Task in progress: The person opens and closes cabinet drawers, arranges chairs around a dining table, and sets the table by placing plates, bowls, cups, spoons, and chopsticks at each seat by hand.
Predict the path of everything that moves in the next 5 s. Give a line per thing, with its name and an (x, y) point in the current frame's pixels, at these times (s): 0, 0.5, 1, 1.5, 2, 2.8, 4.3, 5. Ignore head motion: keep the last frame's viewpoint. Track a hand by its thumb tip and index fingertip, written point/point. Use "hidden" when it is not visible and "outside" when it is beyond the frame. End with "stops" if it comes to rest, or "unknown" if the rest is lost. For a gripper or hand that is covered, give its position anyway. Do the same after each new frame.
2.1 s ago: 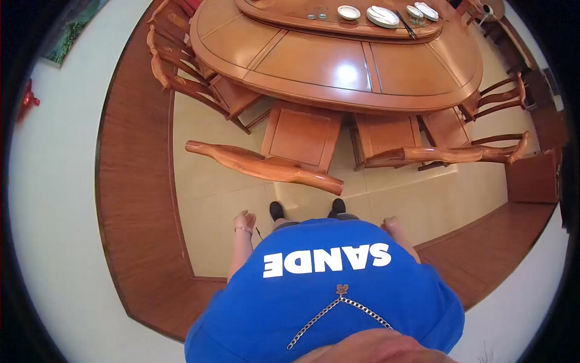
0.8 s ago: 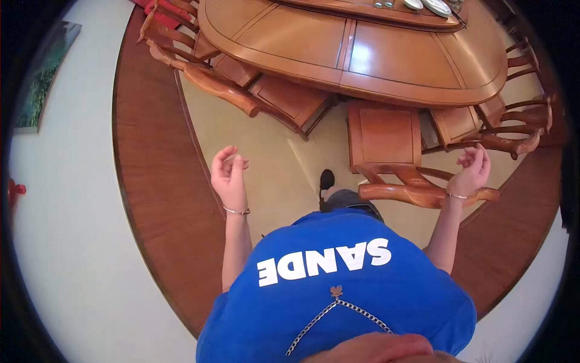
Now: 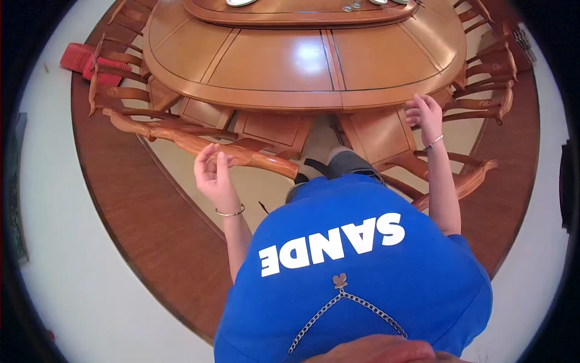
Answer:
white plate with patterned rim: outside outside outside outside outside (403, 6) outside outside
white ceramic soup spoon: hidden hidden outside outside outside (403, 7) outside outside
white ceramic soup spoon: hidden hidden outside outside outside (402, 1) outside outside
left hand: (221, 154)/(213, 146) (231, 111)/(221, 108) (284, 60)/(276, 58) (295, 45)/(289, 44) (285, 52)/(279, 51) (297, 57)/(291, 55) (303, 68)/(299, 67) (303, 69)/(299, 69)
right hand: (417, 94)/(413, 95) (412, 29)/(411, 32) (404, 1)/(405, 6) (400, 1)/(402, 3) (402, 4)/(404, 6) (412, 14)/(412, 16) (397, 2)/(398, 5) (402, 5)/(401, 4)

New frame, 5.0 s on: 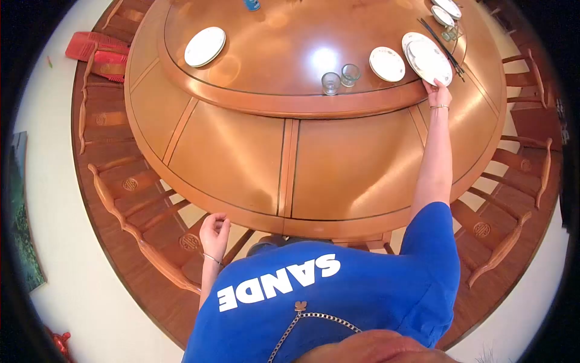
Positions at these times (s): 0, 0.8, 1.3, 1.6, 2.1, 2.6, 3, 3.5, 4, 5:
white plate with patterned rim: (430, 62) (369, 180) (337, 182) stops
white plate with patterned rim: (415, 48) (415, 48) (415, 48) (415, 48) (415, 48) (418, 43) (421, 54) (441, 129) (436, 161) (439, 149)
white ceramic soup spoon: (429, 65) (366, 187) (333, 192) (337, 189) stops
white ceramic soup spoon: (430, 56) (366, 174) (332, 177) (336, 173) (333, 178) stops
left hand: (227, 222)/(224, 218) (224, 220)/(223, 215) (208, 232)/(207, 226) (209, 235)/(207, 230) (224, 229)/(222, 224) (224, 234)/(220, 230) (223, 226)/(222, 221) (220, 224)/(218, 220) (219, 230)/(217, 225) (195, 229)/(192, 225)
right hand: (434, 80)/(435, 74) (379, 200)/(378, 194) (344, 203)/(344, 200) (347, 199)/(348, 200) (405, 127)/(406, 134) (421, 53)/(423, 59) (424, 64)/(426, 65) (439, 145)/(436, 144) (433, 174)/(432, 174) (437, 163)/(435, 163)

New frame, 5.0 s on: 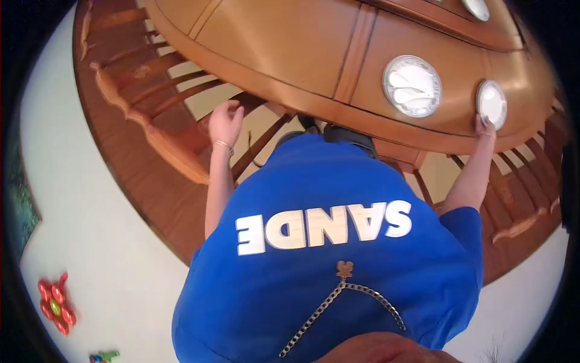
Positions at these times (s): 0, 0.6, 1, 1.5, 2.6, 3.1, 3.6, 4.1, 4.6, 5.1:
white plate with patterned rim: (491, 104) (494, 109) (505, 112) (509, 110) stops
small clear glass: outside outside outside outside (514, 118) (512, 114) stops
small white bowl: (475, 9) (475, 9) (475, 9) (475, 9) (475, 9) (475, 9) (475, 9) (483, 31) (461, 118) (416, 89)
small white bowl: (476, 7) (476, 7) (476, 7) (476, 7) (476, 7) (476, 7) (476, 7) (484, 30) (463, 117) (419, 87)
white ceramic soup spoon: (411, 94) (411, 94) (411, 94) (411, 94) (411, 94) (411, 94) (411, 94) (411, 94) (393, 86) (372, 78)
white ceramic soup spoon: (407, 81) (407, 81) (407, 81) (407, 81) (407, 81) (407, 81) (407, 81) (405, 88) (382, 80) (360, 74)
left hand: (242, 109)/(237, 106) (251, 110)/(247, 104) (260, 104)/(256, 98) (270, 99)/(266, 95) (282, 99)/(279, 93) (281, 99)/(276, 93) (382, 66)/(383, 58) (409, 95)/(410, 81) (415, 98)/(413, 88) (382, 71)/(373, 69)
right hand: (485, 115)/(482, 114) (488, 120)/(489, 121) (499, 121)/(498, 123) (493, 74)/(492, 77) (512, 112)/(522, 122) (508, 110)/(519, 118) (505, 46)/(500, 51) (484, 37)/(480, 35) (461, 127)/(455, 122) (422, 98)/(418, 97)

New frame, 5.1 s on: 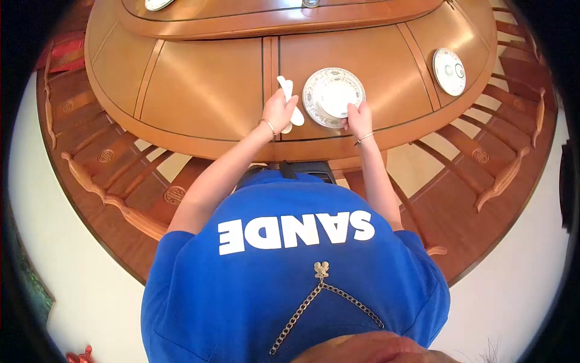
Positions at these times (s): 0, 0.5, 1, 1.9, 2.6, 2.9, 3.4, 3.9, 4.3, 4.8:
small clear glass: (311, 3) (311, 3) (311, 3) (311, 3) (327, 35) (340, 93) (334, 90) stops
small white bowl: (341, 95) (338, 93) (364, 91) (395, 74) stops
white ceramic soup spoon: (292, 107) (280, 115) (282, 116) (277, 116) (264, 127) (277, 124) (293, 133) (324, 140) (358, 84) (350, 97)
white ceramic soup spoon: (286, 104) (277, 115) (278, 115) (273, 116) (262, 127) (274, 121) (291, 118) (312, 124) (289, 114) (285, 116)
left hand: (297, 97)/(290, 98) (284, 107)/(279, 109) (286, 107)/(281, 109) (280, 105)/(276, 108) (266, 116)/(262, 122) (280, 114)/(274, 117) (302, 131)/(288, 119) (324, 137)/(314, 132) (291, 99)/(297, 108) (289, 98)/(295, 107)
right hand: (349, 104)/(346, 104) (344, 101)/(348, 97) (372, 102)/(372, 97) (397, 75)/(412, 77) (315, 40)/(324, 19) (327, 103)/(336, 82) (330, 105)/(344, 81) (348, 126)/(348, 123) (374, 102)/(375, 104) (355, 110)/(359, 109)

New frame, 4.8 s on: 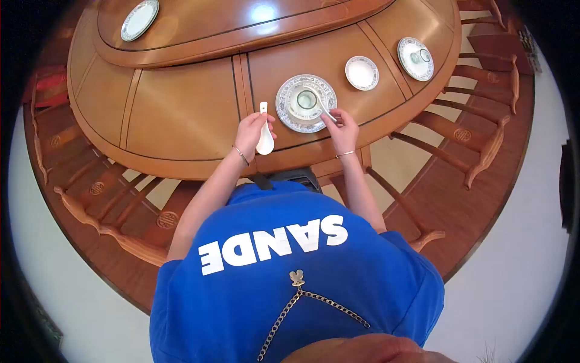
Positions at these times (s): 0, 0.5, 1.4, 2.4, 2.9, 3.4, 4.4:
small clear glass: (420, 56) (425, 54) (445, 67) (420, 61) stops
small white bowl: (362, 73) (362, 73) (419, 56) (416, 62) stops
white ceramic soup spoon: (265, 131) (315, 54) (414, 39) (418, 72) (434, 69) (424, 76) (416, 77)
left hand: (265, 113)/(272, 120) (334, 66)/(320, 63) (410, 50)/(409, 50) (401, 72)/(408, 62) (276, 88)/(275, 68) (189, 227)/(178, 216) (291, 298)/(294, 297)
right hand: (328, 115)/(333, 114) (418, 58)/(440, 58) (443, 65)/(453, 65) (433, 74)/(428, 73) (437, 78)/(436, 78) (419, 81)/(421, 81) (346, 265)/(348, 263)

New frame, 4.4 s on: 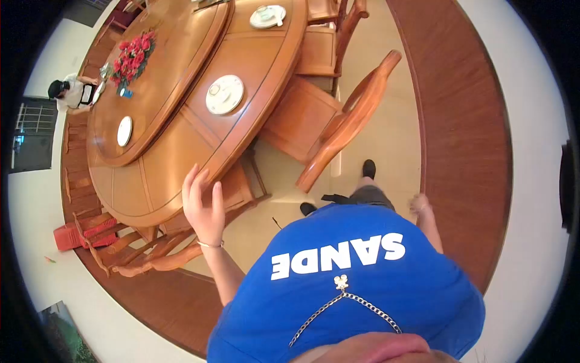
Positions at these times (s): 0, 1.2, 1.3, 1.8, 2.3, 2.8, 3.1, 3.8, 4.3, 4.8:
wooden dining chair: (328, 7) (328, 7) (328, 7) (328, 7) (328, 7) (328, 7) (325, 2) outside outside outside
left hand: (216, 184)/(208, 173) outside outside outside outside outside outside outside outside outside
right hand: (409, 202)/(410, 200) (435, 72)/(434, 74) (436, 62)/(435, 63) (423, 18)/(422, 20) outside outside outside outside outside outside

